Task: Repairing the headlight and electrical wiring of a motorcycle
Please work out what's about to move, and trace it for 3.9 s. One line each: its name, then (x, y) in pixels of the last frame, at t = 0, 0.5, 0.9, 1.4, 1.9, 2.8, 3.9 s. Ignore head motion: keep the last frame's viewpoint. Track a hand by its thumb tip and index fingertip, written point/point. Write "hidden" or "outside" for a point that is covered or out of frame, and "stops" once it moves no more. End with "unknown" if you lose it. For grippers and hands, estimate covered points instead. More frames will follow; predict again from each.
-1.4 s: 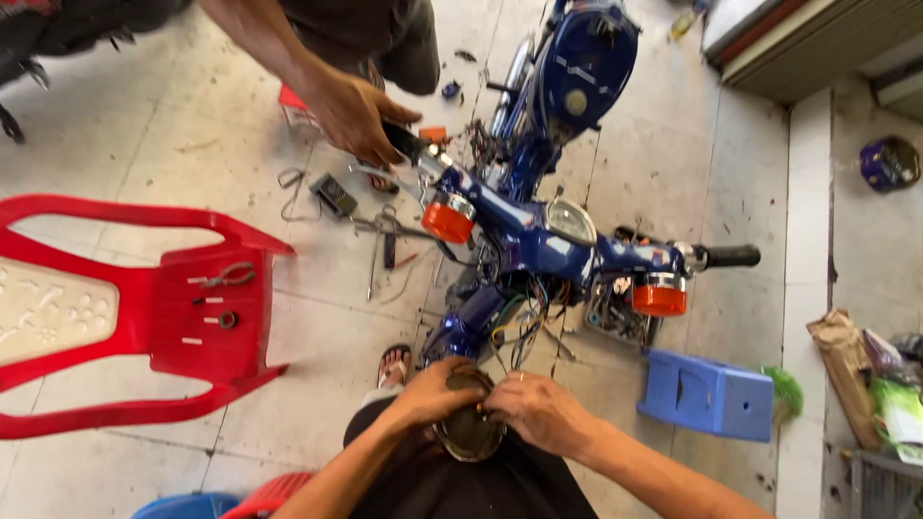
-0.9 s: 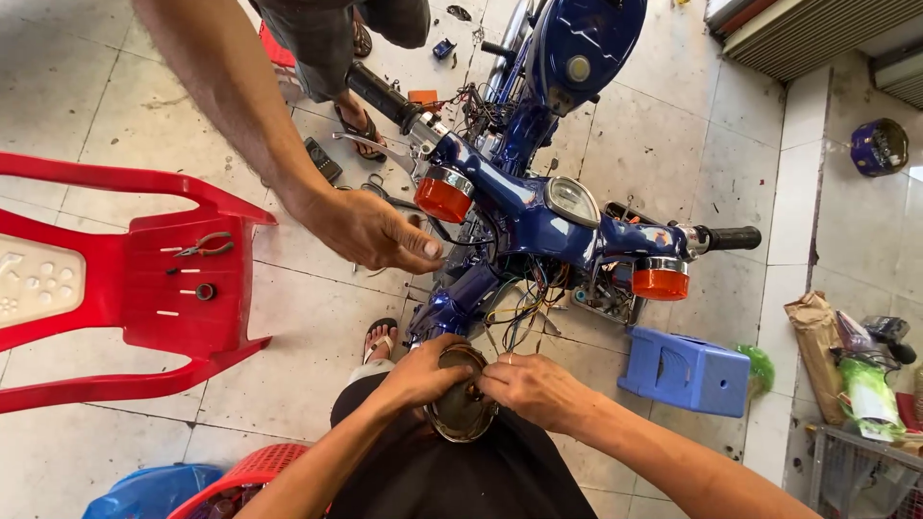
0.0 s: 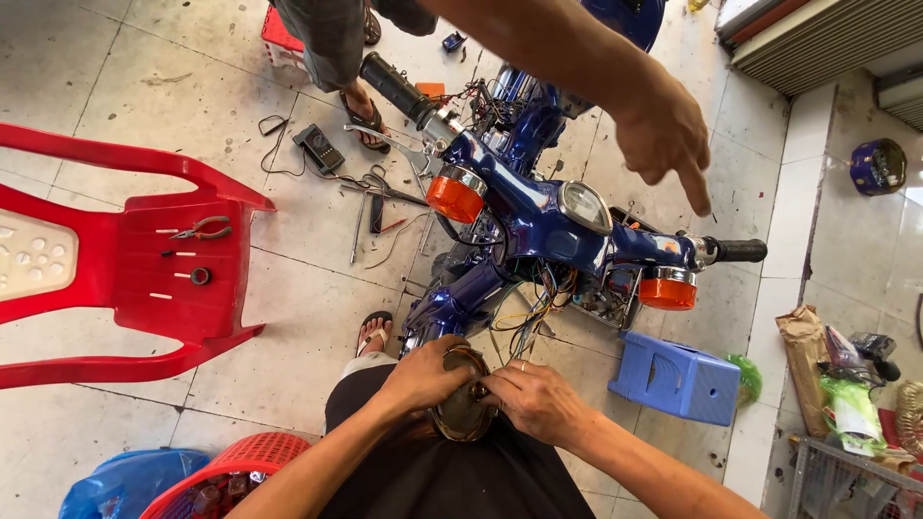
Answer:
round chrome-rimmed headlight: (463, 395) (456, 393) (464, 397) (473, 399) (475, 404) (478, 424) (482, 408)
blue wired bulb socket: hidden (496, 369) (507, 380) (509, 391) (495, 383) (491, 396) (490, 388)
left hand: (466, 374)/(463, 349) (458, 367)/(459, 345) (466, 374)/(463, 349) (480, 381)/(469, 349) (473, 381)/(466, 353) (498, 406)/(507, 389) (492, 391)/(502, 374)
right hand: (486, 397)/(484, 381) (486, 404)/(490, 373) (509, 400)/(514, 368) (515, 388)/(506, 376) (526, 392)/(531, 361) (499, 403)/(493, 379) (499, 389)/(494, 365)

